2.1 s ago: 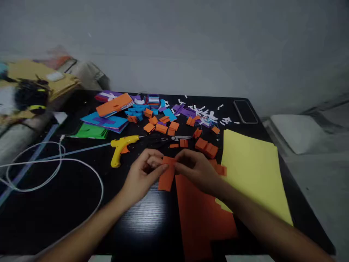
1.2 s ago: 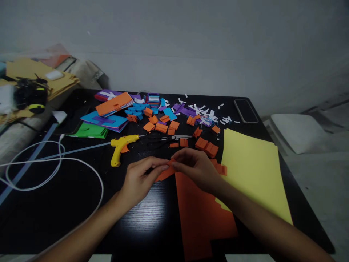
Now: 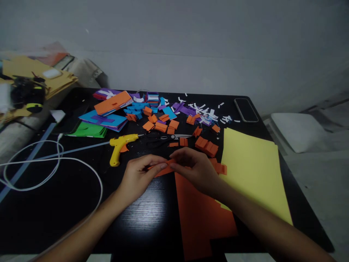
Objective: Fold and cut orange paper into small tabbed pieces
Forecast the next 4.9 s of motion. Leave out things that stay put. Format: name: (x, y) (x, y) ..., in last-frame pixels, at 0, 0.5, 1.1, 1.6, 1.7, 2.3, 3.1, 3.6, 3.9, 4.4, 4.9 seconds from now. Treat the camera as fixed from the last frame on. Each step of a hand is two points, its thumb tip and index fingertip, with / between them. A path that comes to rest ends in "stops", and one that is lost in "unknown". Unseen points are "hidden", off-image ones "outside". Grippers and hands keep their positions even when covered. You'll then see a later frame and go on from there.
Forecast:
creased orange paper strip: (165, 168) (165, 167) (166, 169) (164, 170) (164, 171) (168, 171) (168, 176) stops
left hand: (165, 164)/(167, 162) (164, 164)/(166, 161) (166, 166)/(167, 169) (164, 161)/(163, 166) (163, 161)/(163, 166) (164, 160)/(162, 166) (166, 163)/(165, 166) (167, 165)/(166, 169) (168, 166)/(166, 171) (165, 163)/(165, 169) (164, 161)/(164, 168)
right hand: (169, 165)/(169, 158) (169, 167)/(170, 156) (168, 170)/(168, 160) (169, 165)/(172, 155) (170, 163)/(173, 154) (169, 162)/(172, 170) (168, 167)/(171, 173) (168, 170)/(170, 172) (169, 166)/(170, 169) stops

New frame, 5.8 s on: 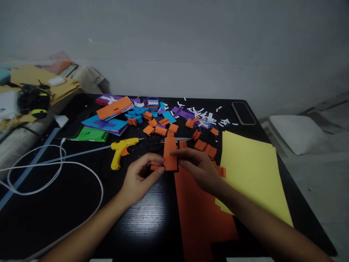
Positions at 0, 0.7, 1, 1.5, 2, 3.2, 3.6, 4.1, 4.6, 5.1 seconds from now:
creased orange paper strip: (171, 155) (172, 158) (173, 157) (170, 157) (169, 163) (169, 162) (169, 162) (169, 163) (170, 164) (167, 165)
left hand: (163, 168)/(164, 163) (167, 170)/(162, 154) (167, 170)/(163, 155) (166, 166)/(164, 156) (168, 165)/(167, 168) (168, 162)/(168, 165) (167, 162)/(165, 170) (167, 162)/(167, 169) (167, 162)/(167, 168) (165, 162)/(165, 163)
right hand: (179, 161)/(170, 156) (176, 157)/(177, 143) (177, 156)/(178, 143) (170, 164)/(171, 151) (170, 165)/(175, 146) (171, 163)/(179, 145) (171, 164)/(174, 155) (172, 163)/(172, 160) (172, 161)/(172, 161) (169, 167)/(171, 158)

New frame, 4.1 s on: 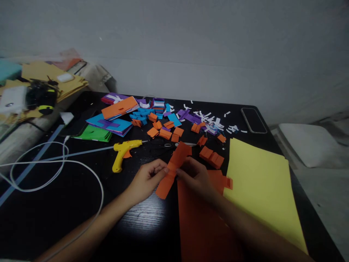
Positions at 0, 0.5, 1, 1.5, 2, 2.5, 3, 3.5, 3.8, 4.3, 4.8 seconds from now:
creased orange paper strip: (173, 170) (173, 170) (170, 171) (172, 169) (169, 169) (172, 171) (171, 172) (169, 165) (169, 165) (170, 167) (167, 165)
left hand: (171, 168)/(170, 175) (170, 168)/(169, 173) (169, 167)/(168, 168) (170, 173)/(167, 158) (169, 172)/(170, 167) (169, 170)/(167, 177) (169, 171)/(168, 177) (164, 167)/(164, 161) (166, 170)/(168, 160) (166, 171)/(170, 163) (162, 169)/(166, 168)
right hand: (176, 169)/(175, 166) (176, 167)/(176, 167) (172, 173)/(175, 164) (176, 169)/(175, 169) (181, 163)/(182, 164) (181, 163)/(181, 159) (176, 168)/(178, 165) (178, 166)/(180, 158) (177, 166)/(180, 159) (174, 169)/(177, 161) (173, 173)/(175, 164)

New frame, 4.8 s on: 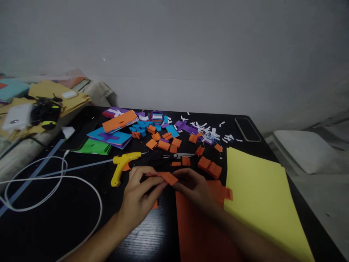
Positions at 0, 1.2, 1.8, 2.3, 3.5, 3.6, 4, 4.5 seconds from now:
creased orange paper strip: (166, 178) (171, 188) (176, 217) (168, 223) (177, 225) (176, 224) (180, 203) (170, 179)
left hand: (161, 182)/(165, 181) (162, 186)/(166, 193) (160, 190)/(171, 190) (168, 189)/(169, 193) (168, 191)/(168, 196) (167, 190)/(168, 195) (163, 183)/(166, 179) (166, 183)/(166, 184)
right hand: (173, 185)/(174, 176) (180, 188)/(173, 189) (172, 188)/(172, 184) (171, 192)/(171, 188) (174, 189)/(173, 191) (174, 188)/(173, 192) (179, 174)/(179, 178) (174, 178)/(171, 184)

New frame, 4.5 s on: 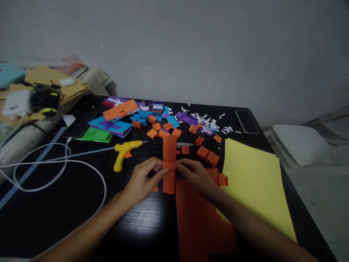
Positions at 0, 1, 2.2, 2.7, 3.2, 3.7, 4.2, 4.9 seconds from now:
creased orange paper strip: (170, 165) (170, 168) (171, 175) (168, 172) (164, 174) (165, 177) (165, 175) (166, 179)
left hand: (166, 169)/(166, 170) (167, 173)/(168, 167) (164, 171)/(166, 164) (170, 179)/(171, 165) (167, 175)/(171, 166) (170, 183)/(172, 170) (168, 180)/(173, 170) (167, 181)/(171, 170)
right hand: (174, 164)/(171, 170) (171, 173)/(172, 167) (176, 167)/(174, 158) (174, 166)/(174, 160) (172, 170)/(171, 163) stops

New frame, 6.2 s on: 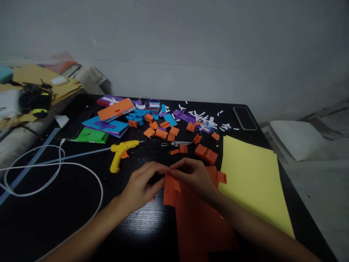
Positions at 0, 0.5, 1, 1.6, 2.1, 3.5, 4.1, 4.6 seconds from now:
left hand: (164, 176)/(169, 173) (164, 176)/(168, 172) (166, 179)/(170, 173) (166, 181)/(171, 175) (166, 182)/(172, 179) (163, 181)/(165, 183) (162, 185)/(164, 186) (164, 177)/(166, 186)
right hand: (169, 172)/(171, 169) (169, 173)/(171, 170) (168, 175)/(172, 171) (170, 178)/(170, 169) (174, 178)/(170, 172) (178, 185)/(172, 185) (174, 191)/(177, 182) (174, 183)/(177, 183)

